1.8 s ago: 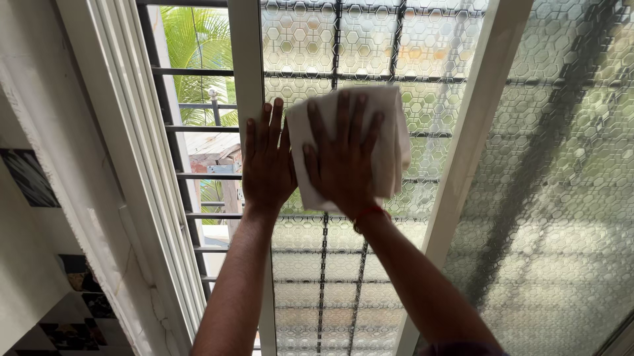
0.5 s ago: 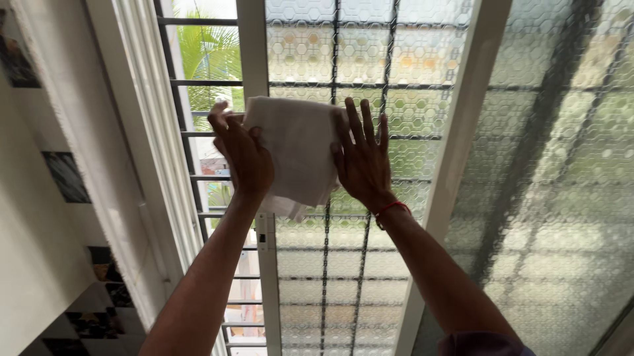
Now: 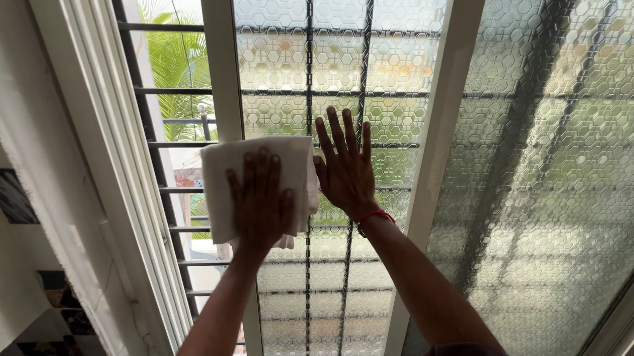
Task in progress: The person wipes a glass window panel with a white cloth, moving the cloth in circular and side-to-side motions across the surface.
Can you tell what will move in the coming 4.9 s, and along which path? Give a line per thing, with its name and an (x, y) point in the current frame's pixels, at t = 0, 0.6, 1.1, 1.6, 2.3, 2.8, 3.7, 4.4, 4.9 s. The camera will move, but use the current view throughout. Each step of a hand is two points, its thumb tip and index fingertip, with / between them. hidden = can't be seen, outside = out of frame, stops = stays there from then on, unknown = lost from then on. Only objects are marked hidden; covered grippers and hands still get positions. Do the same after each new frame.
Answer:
white folded cloth: (260, 191) (271, 185) (285, 164) (269, 146) (274, 137) (262, 169) (287, 143) (293, 153) (264, 142)
left hand: (287, 189)/(273, 156) (297, 185)/(287, 150) (315, 164)/(303, 130) (297, 145)/(282, 109) (302, 139)/(289, 101) (288, 170)/(278, 133) (318, 144)/(306, 107) (318, 154)/(312, 117) (292, 141)/(280, 104)
right hand: (314, 155)/(317, 118) (327, 148)/(336, 114) (337, 152)/(338, 118) (329, 153)/(338, 117) (331, 152)/(338, 117) (331, 152)/(338, 117) (333, 155)/(344, 157) (333, 155)/(339, 127) (332, 153)/(338, 119)

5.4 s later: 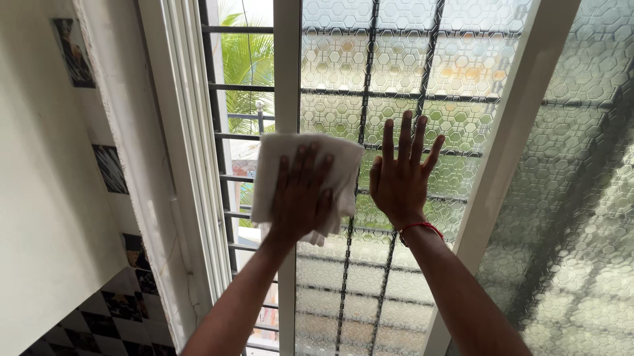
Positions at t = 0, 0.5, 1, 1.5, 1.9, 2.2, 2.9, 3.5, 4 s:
white folded cloth: (307, 185) (337, 158) (328, 179) (346, 166) (325, 151) (341, 166) (327, 187) (347, 151) (384, 175)
left hand: (329, 184)/(329, 153) (361, 162)/(362, 123) (351, 184)/(352, 150) (375, 171)/(378, 137) (355, 152)/(352, 116) (370, 172)/(373, 137) (360, 191)/(364, 159) (380, 151)/(379, 114) (385, 177)/(380, 157)
right hand: (380, 155)/(392, 120) (383, 157)/(393, 121) (392, 157)/(406, 119) (392, 160)/(407, 125) (390, 157)/(407, 121) (397, 160)/(410, 124) (388, 157)/(407, 121) (396, 155)/(411, 120) (380, 158)/(387, 121)

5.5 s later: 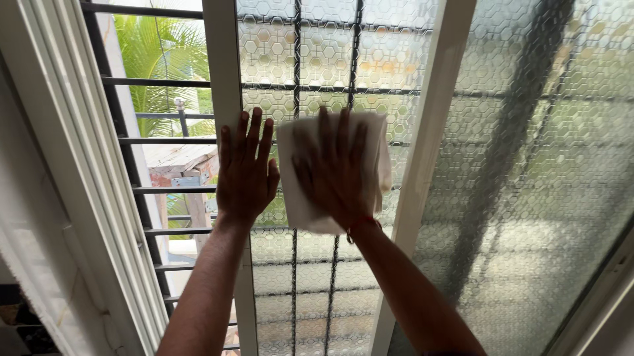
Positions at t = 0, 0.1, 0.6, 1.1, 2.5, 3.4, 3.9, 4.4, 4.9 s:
white folded cloth: (333, 171) (346, 182) (330, 159) (358, 147) (355, 140) (324, 160) (356, 147) (362, 166) (325, 168)
right hand: (296, 161)/(304, 123) (312, 171)/(314, 136) (280, 159)/(298, 115) (317, 134)/(335, 96) (318, 124)/(331, 84) (285, 156)/(291, 117) (315, 134)/(329, 94) (324, 155)/(335, 116) (289, 165)/(292, 126)

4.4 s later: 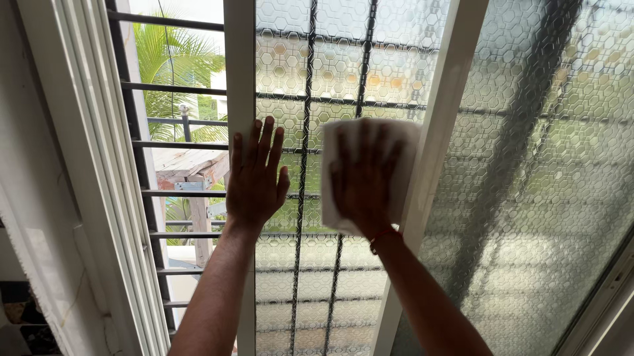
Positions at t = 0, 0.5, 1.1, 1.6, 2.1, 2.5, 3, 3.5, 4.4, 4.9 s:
white folded cloth: (369, 175) (334, 176) (336, 166) (369, 162) (364, 191) (341, 159) (370, 167) (349, 191) (371, 180) (335, 196)
right hand: (332, 163)/(344, 127) (299, 172)/(303, 135) (298, 159)/(304, 122) (341, 145)/(356, 110) (331, 181)/(338, 148) (305, 149)/(314, 113) (341, 151)/(351, 116) (316, 185)/(320, 152) (345, 164)/(356, 130) (304, 191)/(306, 158)

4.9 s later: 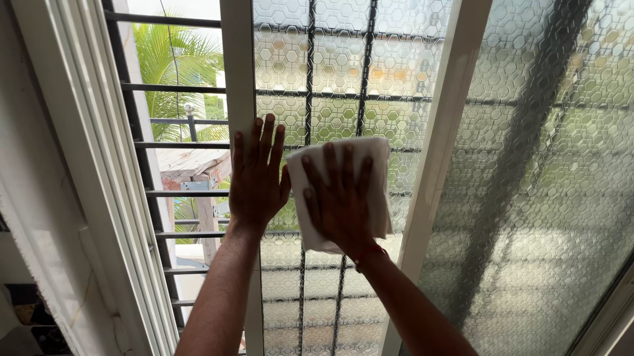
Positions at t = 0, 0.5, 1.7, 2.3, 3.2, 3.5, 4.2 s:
white folded cloth: (340, 194) (337, 172) (356, 219) (313, 242) (348, 264) (338, 234) (335, 236)
sliding patterned glass window panel with latch: (329, 179) (329, 179) (301, 171) (302, 211) stops
left hand: (288, 163)/(279, 125) (285, 160)/(280, 124) (220, 167)/(212, 133) (255, 236)/(243, 207) (260, 251)/(243, 223) stops
right hand: (308, 189)/(309, 156) (303, 165)/(312, 127) (324, 209)/(333, 177) (285, 245)/(283, 217) (321, 260)/(325, 235) (308, 227)/(321, 200) (305, 230)/(317, 203)

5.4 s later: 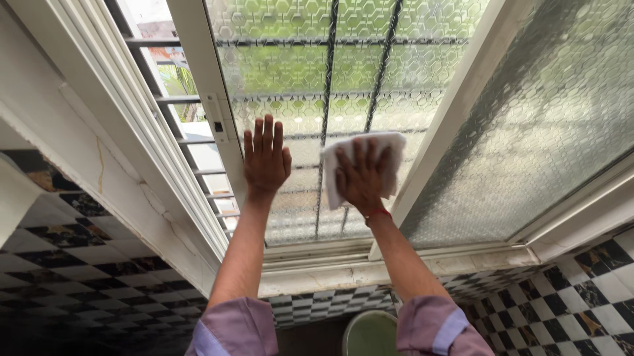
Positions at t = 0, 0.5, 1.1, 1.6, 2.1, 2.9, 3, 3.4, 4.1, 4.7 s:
white folded cloth: (363, 168) (331, 158) (347, 146) (369, 168) (340, 172) (298, 159) (299, 159) (282, 162) (283, 156) (299, 153)
left hand: (284, 145)/(278, 119) (282, 144)/(276, 121) (288, 152)/(281, 129) (289, 156)/(280, 131) (290, 157)/(281, 132) (303, 169)/(302, 137) (307, 168)/(306, 136) (296, 159)/(287, 135) (303, 151)/(286, 127) (319, 151)/(309, 124)
right hand: (338, 169)/(339, 149) (306, 159)/(302, 137) (322, 142)/(332, 118) (346, 164)/(353, 140) (317, 176)/(312, 157) (281, 153)/(283, 129) (285, 173)/(289, 138) (357, 139)/(366, 113) (395, 171)/(417, 156) (398, 166)/(431, 154)

